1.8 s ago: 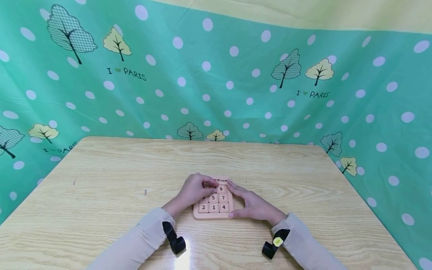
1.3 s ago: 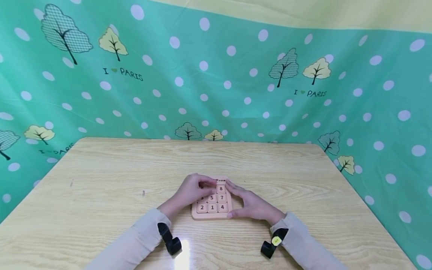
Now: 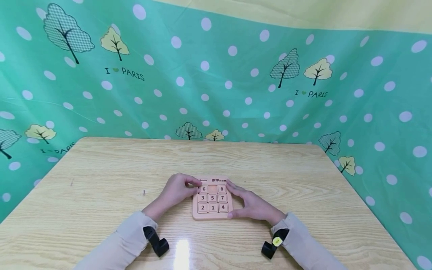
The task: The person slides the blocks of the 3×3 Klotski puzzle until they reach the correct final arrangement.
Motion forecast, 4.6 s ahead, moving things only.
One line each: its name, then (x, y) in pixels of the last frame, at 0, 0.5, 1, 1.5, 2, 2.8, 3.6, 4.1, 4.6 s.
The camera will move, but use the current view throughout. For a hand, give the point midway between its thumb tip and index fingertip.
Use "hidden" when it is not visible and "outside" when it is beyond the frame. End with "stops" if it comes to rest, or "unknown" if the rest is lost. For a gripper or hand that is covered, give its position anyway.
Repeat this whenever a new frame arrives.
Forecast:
number 3 puzzle tile: (203, 198) (203, 198) (203, 198) (203, 198) (203, 193) (203, 189) stops
left hand: (197, 189) (205, 189) (205, 191) (199, 199) (198, 194) (200, 194) (199, 209) (198, 210) (199, 206)

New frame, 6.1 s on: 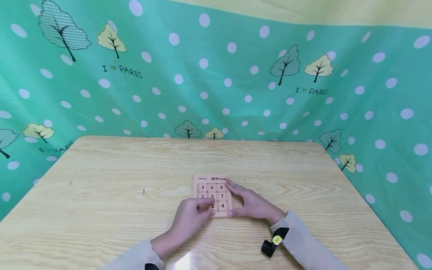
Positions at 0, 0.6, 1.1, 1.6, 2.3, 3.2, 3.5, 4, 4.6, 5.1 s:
number 1 puzzle tile: (213, 206) (213, 206) (212, 206) (212, 206) (208, 206) (202, 207) stops
left hand: (212, 209) (215, 207) (215, 207) (215, 207) (211, 208) (206, 207) (214, 209) (223, 208) stops

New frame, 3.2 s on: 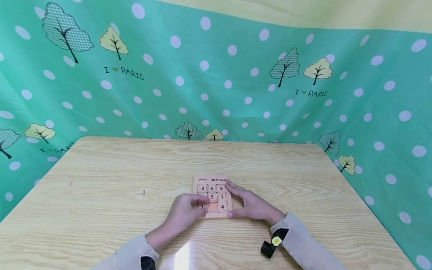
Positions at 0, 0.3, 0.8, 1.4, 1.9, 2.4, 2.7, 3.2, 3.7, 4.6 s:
number 4 puzzle tile: (223, 207) (223, 207) (223, 207) (223, 207) (223, 207) (222, 206) (222, 207) (221, 207) (218, 206) (212, 206)
left hand: (206, 208) (214, 209) (223, 208) (223, 207) (224, 207) (225, 207) (225, 207) (225, 208) (220, 208) (214, 205)

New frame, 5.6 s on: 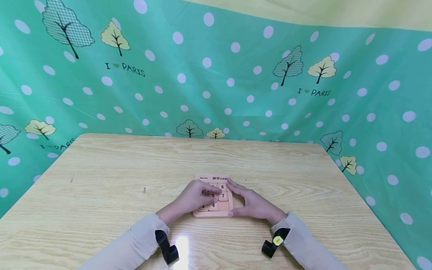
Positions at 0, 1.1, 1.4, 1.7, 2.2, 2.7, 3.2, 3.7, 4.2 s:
number 8 puzzle tile: (222, 187) (222, 187) (222, 187) (222, 187) (222, 187) (222, 187) (222, 187) (223, 193) (223, 196)
number 7 puzzle tile: (223, 196) (223, 198) (224, 204) stops
left hand: (217, 198) (217, 198) (218, 203) (217, 205) (214, 188) (217, 186) (217, 187) (217, 191) (217, 194)

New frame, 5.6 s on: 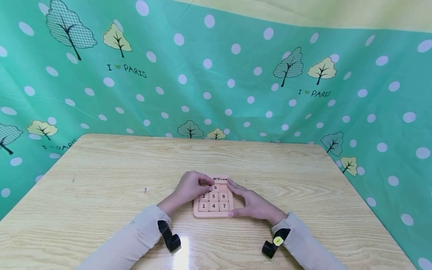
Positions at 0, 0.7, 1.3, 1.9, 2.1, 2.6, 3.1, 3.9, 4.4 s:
number 3 puzzle tile: (204, 187) (204, 187) (204, 187) (204, 187) (204, 187) (206, 188) (213, 188) stops
left hand: (210, 187) (213, 187) (216, 187) (200, 188) (199, 188) (200, 188) (208, 188) (200, 195) (199, 197)

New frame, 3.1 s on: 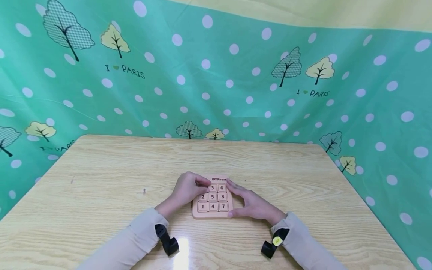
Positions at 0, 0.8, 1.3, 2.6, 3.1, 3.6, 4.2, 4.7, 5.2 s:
number 2 puzzle tile: (203, 197) (203, 197) (203, 197) (203, 188) stops
number 1 puzzle tile: (203, 206) (203, 206) (203, 206) (203, 206) (203, 207) (203, 205) (203, 198) stops
left hand: (207, 189) (199, 196) (198, 197) (198, 202) (199, 207) (199, 205) (199, 199) (201, 201) (210, 209)

